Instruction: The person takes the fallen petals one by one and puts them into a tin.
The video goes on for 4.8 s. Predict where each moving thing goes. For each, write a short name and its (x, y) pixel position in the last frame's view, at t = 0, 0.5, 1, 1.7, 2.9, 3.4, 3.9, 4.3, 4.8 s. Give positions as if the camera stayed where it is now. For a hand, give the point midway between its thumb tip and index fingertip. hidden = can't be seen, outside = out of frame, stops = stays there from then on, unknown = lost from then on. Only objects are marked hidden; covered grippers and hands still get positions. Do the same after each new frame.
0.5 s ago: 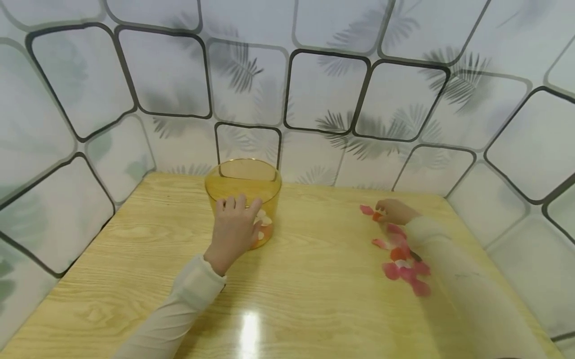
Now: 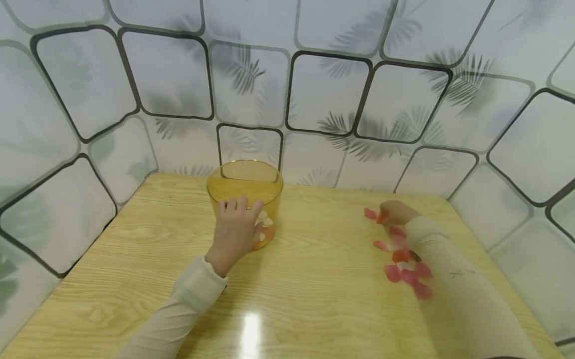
red petal: hidden (359, 188) (271, 174) hidden hidden hidden hidden hidden hidden
coral pink petal: (381, 245) (381, 245) hidden hidden (380, 244) (362, 229) (339, 211) (316, 192) (259, 187)

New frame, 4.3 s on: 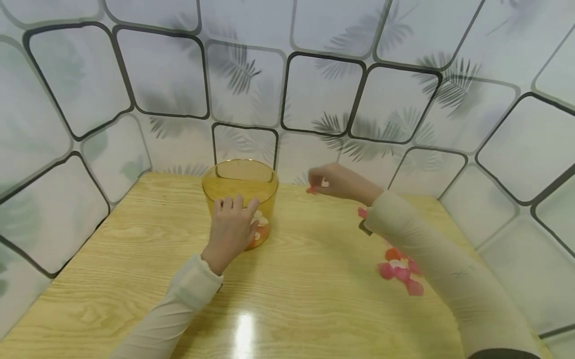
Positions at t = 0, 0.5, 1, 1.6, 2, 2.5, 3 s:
coral pink petal: (312, 190) (256, 184) hidden hidden hidden hidden hidden
pink petal: (362, 212) (362, 212) (362, 212) (362, 212) (363, 212) (362, 207) (307, 172)
right hand: (313, 191) (258, 180) (287, 173) (360, 195) (360, 210) (363, 210) (308, 177)

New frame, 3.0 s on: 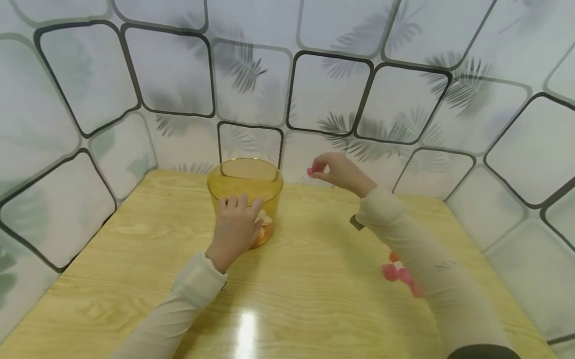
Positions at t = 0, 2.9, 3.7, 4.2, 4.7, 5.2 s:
orange-red petal: hidden (378, 197) (273, 177) (244, 189) hidden hidden
right hand: (313, 177) (378, 200) (273, 181) (245, 195) (249, 190) (332, 204)

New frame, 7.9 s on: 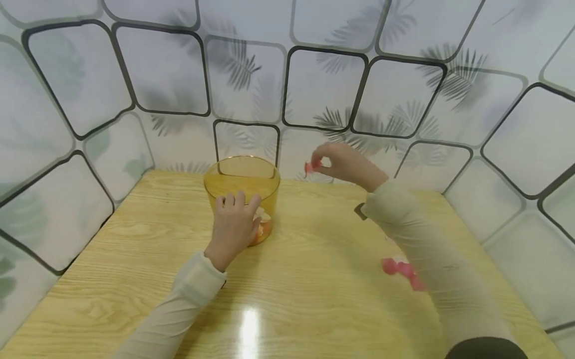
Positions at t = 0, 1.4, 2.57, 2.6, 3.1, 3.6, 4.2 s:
pale pink petal: (393, 234) (393, 234) (393, 234) (393, 234) hidden hidden (358, 204)
right hand: (314, 170) (255, 183) unknown

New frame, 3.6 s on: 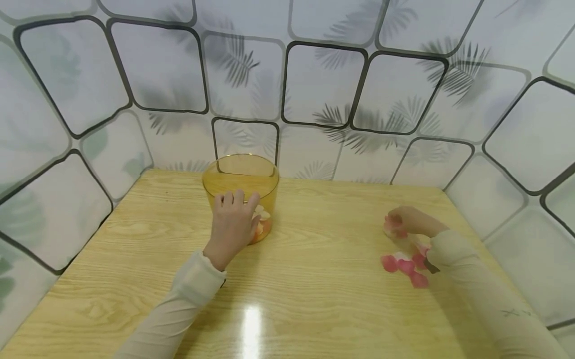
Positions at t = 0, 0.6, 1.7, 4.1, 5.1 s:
rose pink petal: (391, 222) (391, 222) (391, 222) (371, 201) hidden

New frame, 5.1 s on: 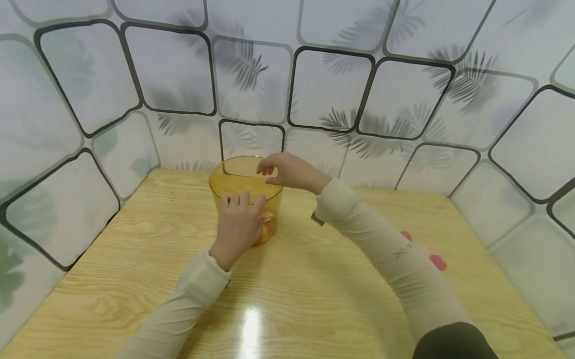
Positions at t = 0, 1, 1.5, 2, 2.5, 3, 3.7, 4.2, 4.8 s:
rose pink petal: (406, 235) (406, 235) (362, 213) (321, 192) (284, 173) hidden hidden hidden hidden

